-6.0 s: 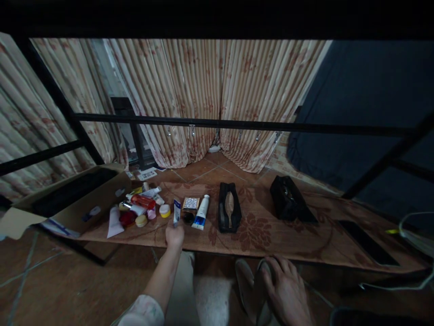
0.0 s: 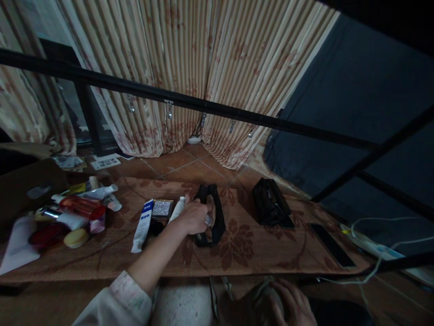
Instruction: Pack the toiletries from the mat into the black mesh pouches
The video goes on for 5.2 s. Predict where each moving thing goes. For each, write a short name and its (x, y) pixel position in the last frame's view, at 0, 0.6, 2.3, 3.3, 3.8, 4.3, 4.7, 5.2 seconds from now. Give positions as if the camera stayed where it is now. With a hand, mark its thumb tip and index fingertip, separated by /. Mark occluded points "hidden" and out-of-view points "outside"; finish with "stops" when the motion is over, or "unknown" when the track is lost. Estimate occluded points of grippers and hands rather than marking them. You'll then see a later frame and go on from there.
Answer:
small yellow jar with white lid: (208, 220) (201, 232) (201, 232) (201, 232) hidden hidden hidden hidden
left hand: (204, 226)/(210, 220) (204, 209)/(201, 208) unknown
right hand: (270, 299)/(270, 285) (270, 299)/(270, 285) (270, 298)/(266, 281) (263, 299)/(257, 282) (255, 295)/(250, 280) (252, 292)/(248, 276) (262, 300)/(255, 282) (260, 300)/(256, 283)

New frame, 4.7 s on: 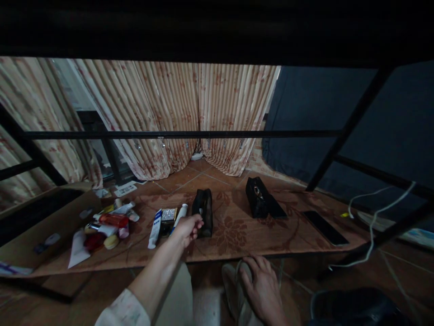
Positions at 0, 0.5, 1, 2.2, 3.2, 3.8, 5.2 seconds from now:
left hand: (201, 220)/(202, 225) (190, 225)/(192, 229) (198, 236)/(204, 225) (203, 223)/(205, 215) (206, 223)/(207, 219) (209, 223)/(209, 221) (214, 216)/(214, 222)
right hand: (246, 272)/(243, 261) (245, 273)/(244, 262) (246, 273)/(244, 262) (247, 271)/(244, 262) (247, 271)/(245, 262) (247, 271)/(244, 261) (212, 227)/(215, 223)

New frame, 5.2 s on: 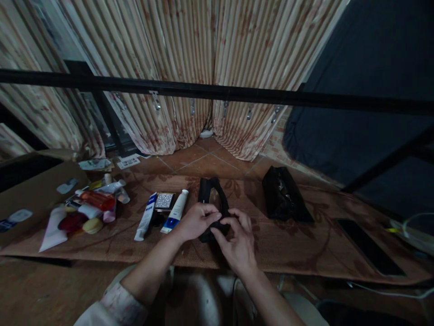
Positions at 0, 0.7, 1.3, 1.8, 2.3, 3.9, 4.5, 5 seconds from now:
left hand: (221, 215)/(219, 222) (225, 216)/(223, 223) (222, 211)/(223, 219) (224, 211)/(223, 219) (225, 213)/(223, 220) (210, 196)/(215, 193) unknown
right hand: (216, 229)/(222, 225) (219, 231)/(218, 226) (223, 229)/(219, 229) (224, 228)/(227, 229) (223, 228)/(223, 227) (215, 230)/(225, 212) (220, 239)/(223, 219) (224, 235)/(229, 218)

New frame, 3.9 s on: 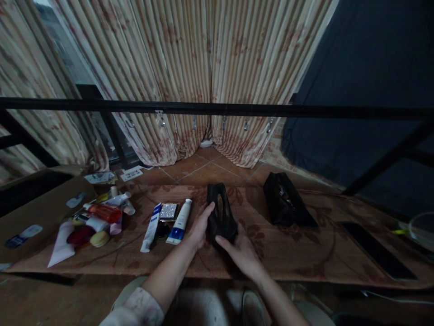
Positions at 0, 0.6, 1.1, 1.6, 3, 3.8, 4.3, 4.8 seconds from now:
black mesh pouch: (221, 214) (220, 216) (223, 211) (226, 211) stops
right hand: (220, 237)/(229, 220) (225, 247)/(227, 227) (229, 243)/(233, 226) (232, 242)/(234, 244) (238, 244)/(239, 242) (242, 238)/(242, 234) (242, 241)/(240, 236) (236, 241)/(239, 238)

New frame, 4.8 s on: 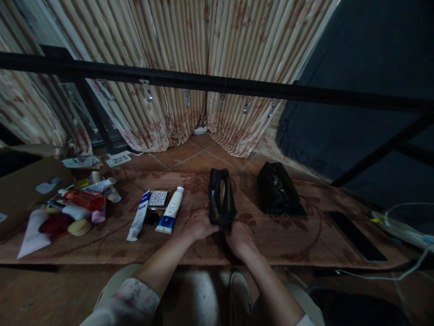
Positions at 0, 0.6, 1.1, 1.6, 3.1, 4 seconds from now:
left hand: (219, 228)/(219, 219) (223, 220)/(215, 216) (221, 220)/(213, 218) (221, 220)/(214, 217) (215, 226)/(210, 220) (215, 227)/(203, 224)

